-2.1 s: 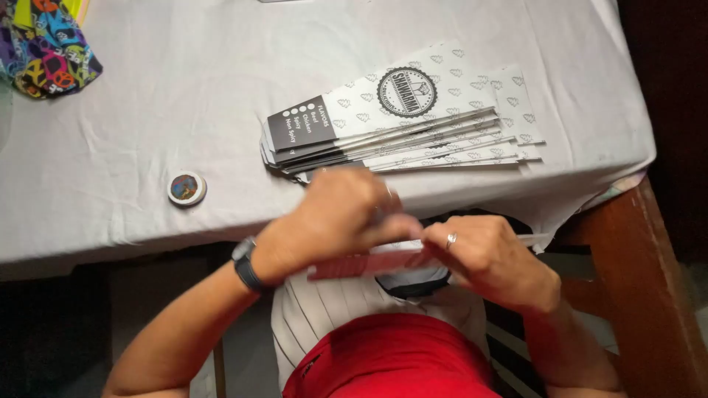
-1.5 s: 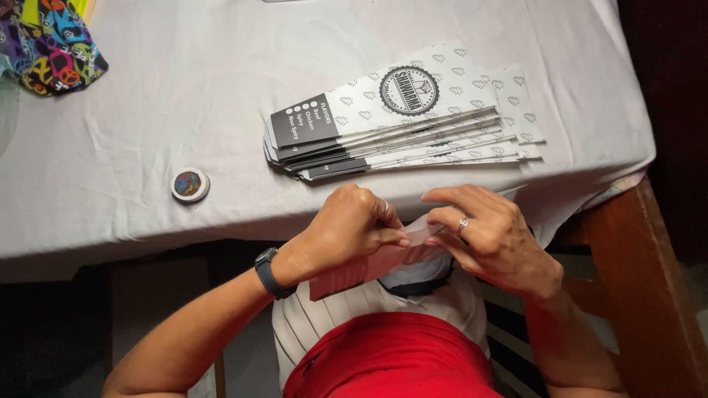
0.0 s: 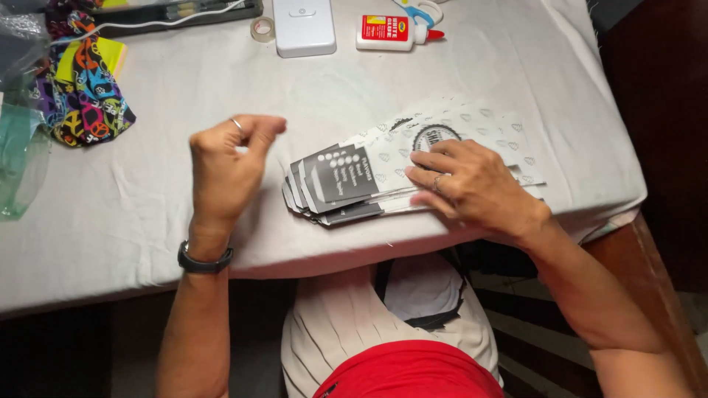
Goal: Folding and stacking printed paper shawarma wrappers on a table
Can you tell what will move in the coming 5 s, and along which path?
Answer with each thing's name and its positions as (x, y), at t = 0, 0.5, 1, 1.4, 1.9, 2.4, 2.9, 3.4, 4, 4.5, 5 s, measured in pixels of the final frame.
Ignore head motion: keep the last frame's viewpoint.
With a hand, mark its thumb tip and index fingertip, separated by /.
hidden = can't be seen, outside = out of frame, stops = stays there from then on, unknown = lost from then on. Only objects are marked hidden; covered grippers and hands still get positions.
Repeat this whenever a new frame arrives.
stack of folded shawarma wrappers: (412, 177) (411, 177) (425, 177) (428, 182) stops
folded shawarma wrapper: (409, 160) (411, 168) (429, 170) (437, 176) (437, 176) (437, 176) (437, 176) (437, 176) (437, 176) hidden hidden
bundle of nested shawarma wrappers: hidden hidden hidden hidden outside outside outside (435, 181) (451, 195) (444, 181) (459, 205)
left hand: (279, 116)/(287, 126) (383, 220)/(381, 118) (395, 215)/(411, 136) (427, 193)/(419, 144) (387, 202)/(361, 150) outside outside (397, 237)/(378, 184) (383, 173)/(376, 179) (404, 182)/(394, 178) (402, 169)/(399, 171)
right hand: (410, 192)/(408, 174) (443, 224)/(394, 129) (467, 213)/(421, 130) (428, 190)/(417, 147) (484, 178)/(498, 121) (548, 169)/(539, 121) (551, 152)/(551, 117) (492, 169)/(511, 127) (499, 168)/(514, 133) (432, 170)/(443, 160) (448, 193)/(453, 202)

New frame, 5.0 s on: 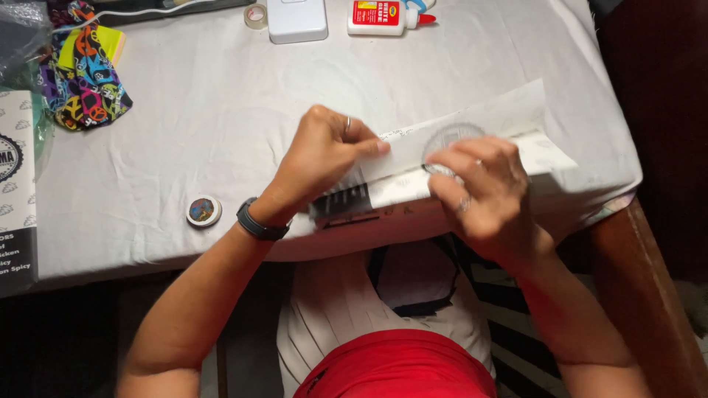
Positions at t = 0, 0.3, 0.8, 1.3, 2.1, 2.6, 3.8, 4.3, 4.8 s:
bundle of nested shawarma wrappers: (426, 177) (428, 274) (439, 275) (419, 287) (408, 263) (408, 295) (418, 260) (413, 266) (404, 297)
folded shawarma wrapper: (426, 142) (417, 126) (417, 153) (413, 151) (413, 151) hidden hidden hidden hidden
folded shawarma wrapper: hidden hidden hidden hidden hidden (423, 137) (405, 138) (405, 138) hidden
left hand: (386, 152)/(384, 154) (363, 82)/(350, 84) (405, 185)/(382, 177) (407, 290)/(375, 295) (404, 258)/(399, 255) (385, 89)/(368, 98) (403, 252)/(394, 252) (407, 259)/(401, 253) (396, 125)/(377, 126)
right hand: (428, 173)/(434, 183) (449, 347)/(450, 341) (453, 328)/(442, 318) (426, 286)/(440, 295) (418, 251)/(428, 250) (433, 371)/(430, 357) (436, 244)/(421, 245) (423, 248)/(422, 246) (429, 351)/(432, 340)

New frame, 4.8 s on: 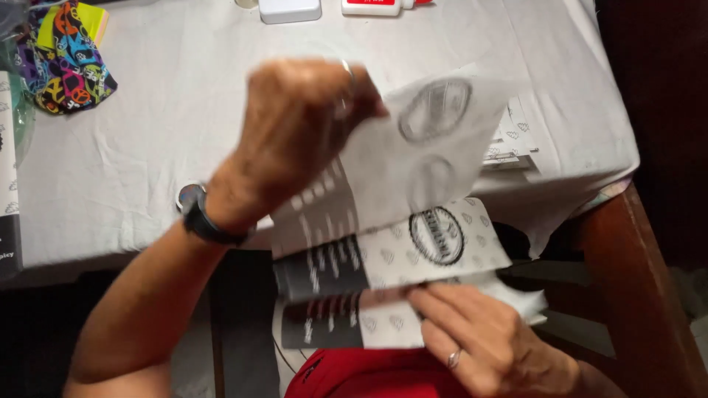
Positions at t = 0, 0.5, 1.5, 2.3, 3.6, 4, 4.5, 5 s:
bundle of nested shawarma wrappers: (398, 282) (412, 306) (414, 249) (403, 331) (406, 258) (400, 307) (407, 297) (410, 241)
folded shawarma wrapper: (404, 155) (402, 119) (397, 123) hidden hidden hidden hidden hidden
folded shawarma wrapper: hidden hidden hidden (410, 114) (398, 122) hidden hidden hidden
folded shawarma wrapper: hidden hidden hidden hidden hidden (406, 135) (398, 113) (395, 115)
left hand: (390, 107)/(371, 109) (404, 160)/(364, 151) (403, 252)/(397, 250) (378, 82)/(366, 100) (406, 255)/(394, 246) (385, 80)/(363, 83) (394, 157)/(364, 146) (398, 247)/(391, 253)
right hand: (423, 337)/(427, 326) (433, 311)/(436, 324) (424, 249)/(423, 238) (424, 326)/(443, 343) (422, 251)/(433, 252) (431, 356)/(435, 353) (434, 299)/(436, 314) (427, 241)/(424, 241)

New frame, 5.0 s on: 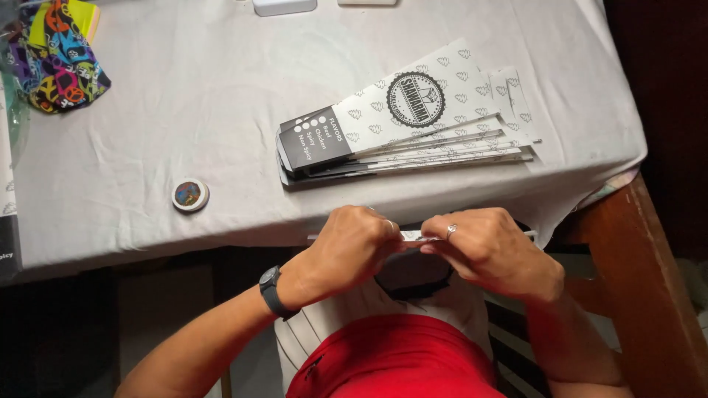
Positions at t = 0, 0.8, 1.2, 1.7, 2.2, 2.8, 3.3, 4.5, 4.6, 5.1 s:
bundle of nested shawarma wrappers: (412, 237) (403, 249) (397, 328) (403, 276) (409, 251) (403, 247) (394, 329) (412, 243) (404, 257) (392, 339)
folded shawarma wrapper: hidden hidden (416, 104) (393, 107) (393, 107) (393, 107) hidden hidden hidden hidden
folded shawarma wrapper: hidden hidden hidden hidden hidden hidden (412, 100) (389, 104) (389, 104) hidden
left hand: (399, 243)/(392, 249) (405, 217)/(385, 214) (390, 42)/(355, 64) (427, 206)/(396, 184) (401, 244)/(391, 245) (404, 222)/(389, 213) (395, 67)/(361, 82) (406, 249)/(397, 247) (407, 238)/(398, 235) (381, 49)/(352, 67)
right hand: (429, 237)/(426, 236) (423, 265)/(443, 259) (423, 324)/(443, 341) (454, 266)/(442, 268) (425, 244)/(421, 237) (426, 256)/(440, 256) (416, 319)/(435, 331) (425, 242)/(431, 239) (435, 245)/(447, 247) (412, 325)/(428, 337)

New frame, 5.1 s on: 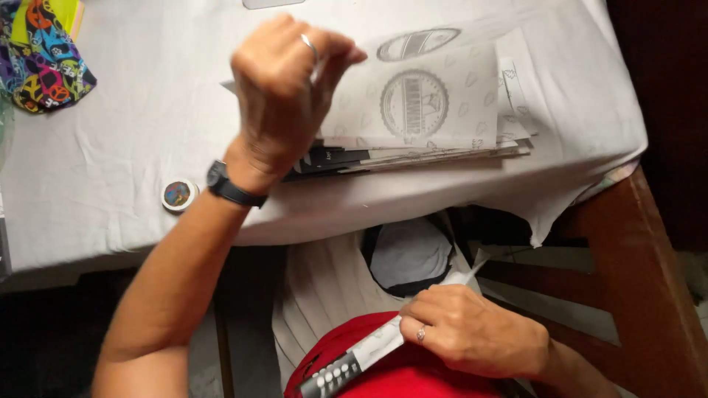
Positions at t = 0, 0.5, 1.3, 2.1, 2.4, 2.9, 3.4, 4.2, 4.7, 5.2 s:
bundle of nested shawarma wrappers: (387, 337) (394, 280) (404, 255) (385, 293) (396, 319) (411, 245) (408, 246) (387, 314) (409, 265) (398, 264)
folded shawarma wrapper: (396, 86) (378, 98) (378, 98) hidden hidden hidden hidden hidden hidden hidden
folded shawarma wrapper: hidden hidden hidden (388, 61) (389, 93) (377, 91) (377, 91) hidden hidden hidden
folded shawarma wrapper: hidden hidden hidden hidden hidden hidden hidden (392, 89) (383, 101) (383, 101)
left hand: (370, 41)/(341, 60) (413, 233)/(377, 226) (395, 246)/(391, 249) (349, 8)/outside (371, 78)/(349, 91) (398, 257)/(386, 256) (405, 246)/(393, 243) (376, 87)/(345, 98) (398, 258)/(384, 256) (398, 246)/(391, 245)
right hand: (407, 323)/(424, 334) (428, 267)/(422, 273) (421, 242)/(415, 236) (415, 326)/(424, 330) (417, 303)/(428, 320) (433, 234)/(427, 242) (422, 243)/(434, 240) (411, 315)/(420, 323) (429, 237)/(424, 242) (416, 249)/(420, 235)

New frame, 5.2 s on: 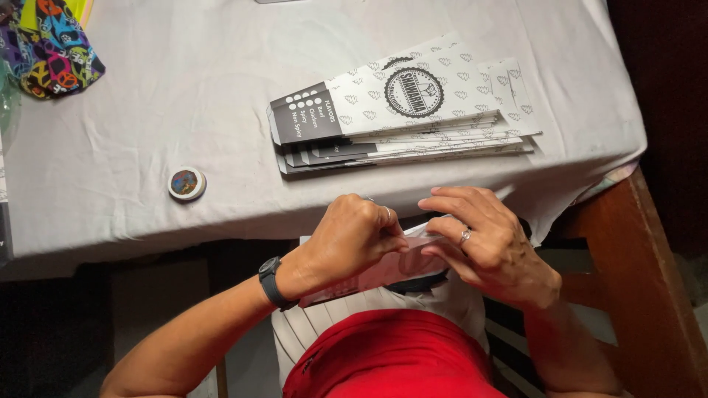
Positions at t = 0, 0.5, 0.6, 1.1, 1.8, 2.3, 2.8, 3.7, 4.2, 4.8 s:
bundle of nested shawarma wrappers: (404, 260) (385, 289) (376, 293) (436, 211) (399, 105) (414, 124) stops
bundle of nested shawarma wrappers: hidden hidden hidden outside outside outside outside outside outside (11, 156)
folded shawarma wrapper: hidden (409, 94) (391, 73) (385, 92) hidden hidden hidden hidden hidden hidden
left hand: (403, 243)/(396, 242) (362, 17)/(330, 37) (366, 10)/(330, 14) (365, 97)/(353, 95) (383, 182)/(344, 76) (370, 187)/(388, 74) (364, 180)/(383, 79) (395, 155)/(392, 109) (353, 159)/(325, 107) (14, 217)/(30, 216)
right hand: (422, 245)/(427, 231) (404, 330)/(401, 313) (406, 333)/(421, 333) (576, 190)/(518, 177) (416, 161)/(389, 61) (451, 189)/(394, 80) (457, 179)/(404, 83) (396, 150)/(394, 103) (472, 140)/(492, 74) (523, 115)/(518, 72)

